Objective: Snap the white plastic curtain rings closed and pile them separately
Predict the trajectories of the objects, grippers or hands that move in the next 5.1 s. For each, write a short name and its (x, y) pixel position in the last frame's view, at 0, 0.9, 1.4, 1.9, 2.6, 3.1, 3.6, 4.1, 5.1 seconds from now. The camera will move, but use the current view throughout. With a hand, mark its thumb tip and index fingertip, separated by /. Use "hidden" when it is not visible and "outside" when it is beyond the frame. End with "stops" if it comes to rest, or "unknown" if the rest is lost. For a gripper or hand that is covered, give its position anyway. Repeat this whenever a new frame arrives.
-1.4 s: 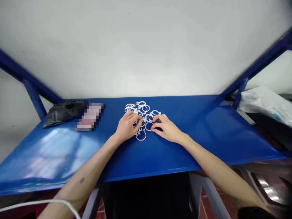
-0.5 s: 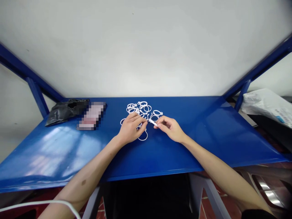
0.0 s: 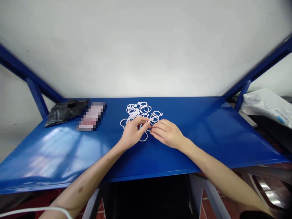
white plastic curtain ring: (150, 127) (153, 124) (150, 128) (181, 111) (185, 114) stops
white plastic curtain ring: (157, 114) (157, 114) (157, 114) (157, 114) (159, 114) (151, 127) (153, 122) (152, 127) (173, 118)
left hand: (148, 122)/(149, 121) (150, 123)/(150, 121) (148, 126)/(148, 129) (142, 120)/(144, 120) (144, 120)/(145, 120) (149, 124)/(151, 123) (149, 124)/(150, 122) (150, 126)/(150, 127) (144, 122)/(146, 122)
right hand: (152, 133)/(150, 132) (156, 125)/(155, 121) (154, 129)/(151, 129) (182, 109)/(180, 109) (161, 117)/(160, 116) (156, 128)/(151, 127) (155, 124)/(155, 121) (155, 127)/(153, 127) (173, 111)/(172, 107)

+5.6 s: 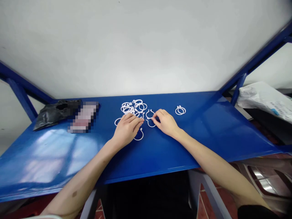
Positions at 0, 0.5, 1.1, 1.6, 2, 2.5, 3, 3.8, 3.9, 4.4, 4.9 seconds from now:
white plastic curtain ring: (151, 122) (148, 125) (150, 122) (178, 109) (179, 110) (179, 110) (179, 110) hidden hidden hidden hidden
white plastic curtain ring: (150, 114) (150, 114) (150, 114) (150, 114) (150, 114) (150, 123) (146, 125) (157, 115) (166, 109) (170, 110) (174, 110)
white plastic curtain ring: (138, 135) (138, 135) (138, 135) (138, 135) (138, 135) (138, 135) (138, 135) (138, 135) (138, 135) (139, 134) (146, 127)
left hand: (142, 122)/(144, 122) (145, 124)/(145, 124) (144, 124)/(146, 122) (137, 118)/(138, 118) (141, 121)/(143, 120) (145, 123)/(145, 122) (144, 122)/(147, 123) (141, 121)/(142, 117) (138, 121)/(139, 119) (141, 132)/(146, 129) (144, 124)/(145, 122)
right hand: (153, 118)/(154, 119) (151, 123)/(149, 124) (151, 121)/(149, 120) (177, 103)/(177, 101) (153, 114)/(154, 112) (153, 119)/(153, 119) (151, 123)/(147, 122) (158, 112)/(154, 110) (168, 105)/(165, 104) (169, 106)/(168, 102) (148, 127)/(146, 122)

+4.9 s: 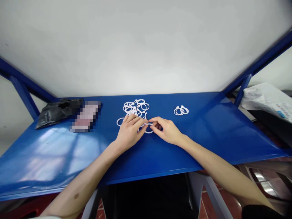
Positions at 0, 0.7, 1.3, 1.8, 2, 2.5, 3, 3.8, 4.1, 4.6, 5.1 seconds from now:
white plastic curtain ring: (149, 128) (149, 129) (179, 108) (175, 107) (175, 107) (175, 107) (175, 107) (175, 107) (175, 107) hidden hidden
white plastic curtain ring: hidden hidden (134, 129) (137, 129) (146, 127) (148, 126) (147, 127) (148, 121) (151, 117) (174, 110) (174, 109)
white plastic curtain ring: hidden hidden hidden hidden (146, 129) (150, 132) (151, 133) (152, 129) (151, 126) (144, 119) (150, 122)
left hand: (146, 124)/(148, 123) (146, 126)/(147, 126) (132, 125)/(137, 124) (140, 130)/(139, 131) (142, 129)/(144, 130) (146, 127)/(146, 123) (147, 125)/(148, 123) (148, 124)/(147, 117) (147, 126)/(147, 117) (143, 120)/(140, 119) (150, 130)/(150, 130)
right hand: (151, 127)/(148, 122) (152, 130)/(150, 131) (181, 105)/(179, 103) (160, 117)/(158, 112) (150, 132)/(145, 121) (151, 128)/(148, 122) (151, 128)/(148, 126) (152, 124)/(148, 124) (153, 119)/(152, 117) (174, 106)/(173, 104) (149, 124)/(151, 122)

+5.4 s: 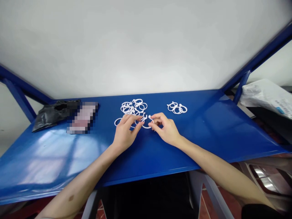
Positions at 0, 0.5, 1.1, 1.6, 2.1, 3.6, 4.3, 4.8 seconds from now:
white plastic curtain ring: (147, 122) (146, 128) (160, 116) (172, 115) stops
white plastic curtain ring: hidden hidden (133, 123) (134, 124) (143, 125) (160, 116) (170, 107) (170, 107)
white plastic curtain ring: hidden hidden hidden hidden hidden hidden (136, 124) (144, 126)
left hand: (142, 121)/(143, 119) (144, 125)/(143, 128) (129, 116)/(134, 115) (137, 130)/(137, 128) (140, 122)/(142, 123) (143, 125)/(142, 119) (141, 123)/(144, 118) (141, 121)/(144, 117)
right hand: (149, 124)/(150, 119) (148, 129)/(145, 128) (161, 112)/(157, 111) (171, 105)/(170, 103) (149, 128)/(145, 123) (161, 112)/(158, 112) (156, 118)/(153, 112) (148, 126)/(149, 124)

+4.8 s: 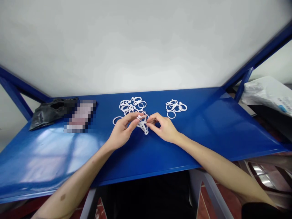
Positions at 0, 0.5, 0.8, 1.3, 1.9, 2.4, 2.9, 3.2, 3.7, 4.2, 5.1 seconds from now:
white plastic curtain ring: (143, 124) (144, 123) (144, 119) (148, 114) (153, 124) (144, 123) (143, 128) (148, 121) (174, 106) hidden hidden
white plastic curtain ring: (144, 128) (143, 127) (143, 124) (144, 117) (144, 117) (144, 117) (144, 117) (144, 117) (144, 117) (147, 119) (143, 129)
white plastic curtain ring: (140, 119) (138, 118) (136, 117) (126, 114) (120, 122) stops
left hand: (140, 119)/(143, 115) (138, 115)/(139, 113) (137, 114)/(138, 114) (126, 112)/(126, 113) (149, 133)/(151, 123) (141, 119)/(141, 118) (142, 123)/(142, 123) (145, 122)/(145, 117) (143, 122)/(145, 122) (145, 124)/(145, 119) (142, 123)/(144, 122)
right hand: (147, 125)/(148, 122) (149, 123)/(147, 121) (150, 121)/(146, 116) (154, 116)/(153, 113) (150, 119)/(156, 118) (149, 126)/(147, 121) (147, 130)/(143, 128) (152, 120)/(146, 119) (174, 101)/(175, 97) (152, 121)/(150, 114) (147, 130)/(142, 128)

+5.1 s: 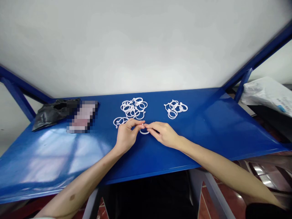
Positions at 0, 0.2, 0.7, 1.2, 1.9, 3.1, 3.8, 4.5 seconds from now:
white plastic curtain ring: (144, 129) (145, 122) (168, 107) stops
white plastic curtain ring: (140, 115) (140, 115) (144, 116) (150, 120) (146, 129) (175, 106) hidden hidden
white plastic curtain ring: hidden hidden hidden (134, 113) (134, 113) (135, 114) (147, 119) (146, 128)
left hand: (143, 123)/(144, 122) (144, 120)/(145, 115) (142, 119)/(142, 121) (146, 123)/(147, 125) (146, 125)/(147, 125) (136, 117)/(136, 117) (148, 127)/(150, 127) (144, 126)/(147, 128)
right hand: (148, 130)/(143, 129) (149, 124)/(143, 122) (172, 103)/(172, 98) (152, 119)/(154, 117) (149, 128)/(147, 130) (172, 103)/(171, 100) (150, 120)/(150, 117) (150, 130)/(146, 131)

